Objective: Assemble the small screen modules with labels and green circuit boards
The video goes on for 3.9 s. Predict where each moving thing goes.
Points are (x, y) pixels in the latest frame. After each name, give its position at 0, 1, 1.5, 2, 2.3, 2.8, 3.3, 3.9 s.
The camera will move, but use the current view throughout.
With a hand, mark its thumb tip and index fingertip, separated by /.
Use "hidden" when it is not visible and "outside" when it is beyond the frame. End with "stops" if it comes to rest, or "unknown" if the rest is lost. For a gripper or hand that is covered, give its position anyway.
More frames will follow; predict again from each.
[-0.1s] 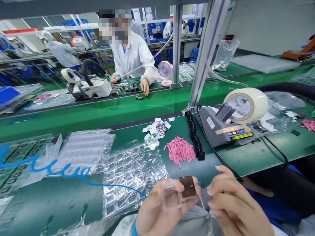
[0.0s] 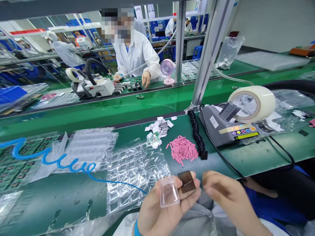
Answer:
clear plastic screen frame: (169, 192) (183, 189) (186, 188) (179, 171) (183, 177) (170, 181) (168, 191) (164, 194)
small dark LCD screen: (187, 182) (198, 195) (187, 187) (179, 170) (183, 176) (170, 181) (168, 190) (164, 194)
pink connector strip: hidden hidden hidden hidden hidden hidden (182, 161) (161, 185)
left hand: (162, 180)/(180, 185) (185, 195)/(182, 175) (190, 194)/(183, 187) (174, 166)/(180, 162) (178, 169)/(188, 170) (165, 173)/(176, 173) (159, 186)/(176, 179) (159, 188)/(172, 181)
right hand: (201, 187)/(201, 194) (205, 200)/(208, 190) (193, 193)/(198, 187) (226, 156)/(220, 159) (206, 155)/(204, 155) (178, 153)/(180, 151) (181, 159)/(182, 167) (173, 179)/(166, 186)

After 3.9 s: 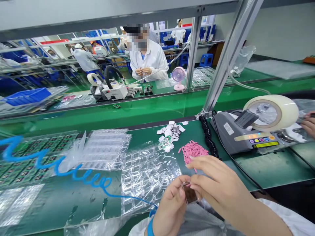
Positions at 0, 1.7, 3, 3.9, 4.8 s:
clear plastic screen frame: (190, 193) hidden (213, 183) (225, 185) (239, 204)
small dark LCD screen: (190, 194) hidden (213, 183) (224, 183) hidden
white backing label: hidden hidden (222, 174) (231, 175) (243, 208)
left hand: (185, 187)/(195, 183) (156, 195)/(171, 181) (204, 176)/(214, 174) (218, 179)/(225, 178) (231, 188)/(243, 208)
right hand: (199, 179)/(191, 186) (172, 162)/(170, 154) (244, 187)/(240, 191) (242, 177)/(229, 177) (255, 205)/(238, 204)

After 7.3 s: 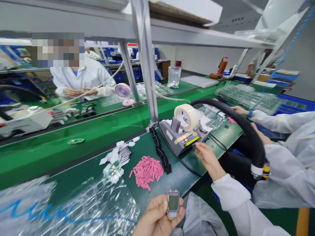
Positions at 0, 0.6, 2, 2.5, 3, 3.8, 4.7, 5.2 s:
green circuit board: (113, 170) (113, 170) (113, 170) (125, 168) outside outside (132, 234) (84, 141)
right hand: (196, 142)/(194, 144) (172, 201)/(178, 210) (111, 182)/(115, 175) (128, 175)/(132, 168) outside/(133, 234) outside (147, 233)/(135, 206) unknown

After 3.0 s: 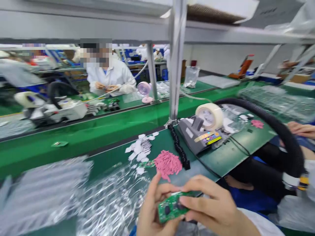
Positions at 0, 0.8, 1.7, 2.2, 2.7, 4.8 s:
green circuit board: (173, 206) (183, 228) (170, 206) (121, 128) (108, 136) (108, 136)
right hand: (185, 221)/(175, 204) (200, 220)/(193, 221) (177, 212)/(165, 187) unknown

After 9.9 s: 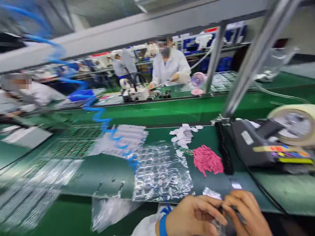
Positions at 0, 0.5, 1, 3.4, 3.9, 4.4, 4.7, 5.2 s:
clear plastic screen frame: (218, 226) (204, 198) (222, 208) hidden hidden (196, 187) (203, 188) (211, 188)
small dark LCD screen: hidden (211, 183) hidden hidden hidden (204, 173) (219, 179) (227, 183)
left hand: outside/(228, 222) (197, 191)/(208, 190) (221, 214)/(229, 203) unknown
right hand: (227, 209)/(225, 211) (221, 195)/(223, 207) (226, 200)/(219, 188) unknown

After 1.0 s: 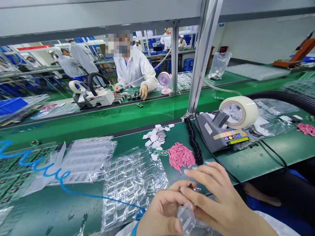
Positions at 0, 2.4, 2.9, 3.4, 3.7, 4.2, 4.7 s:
clear plastic screen frame: (187, 218) hidden hidden (160, 204) (166, 204) (175, 199) (177, 193)
small dark LCD screen: hidden hidden hidden (169, 183) (182, 186) (191, 186) (189, 195)

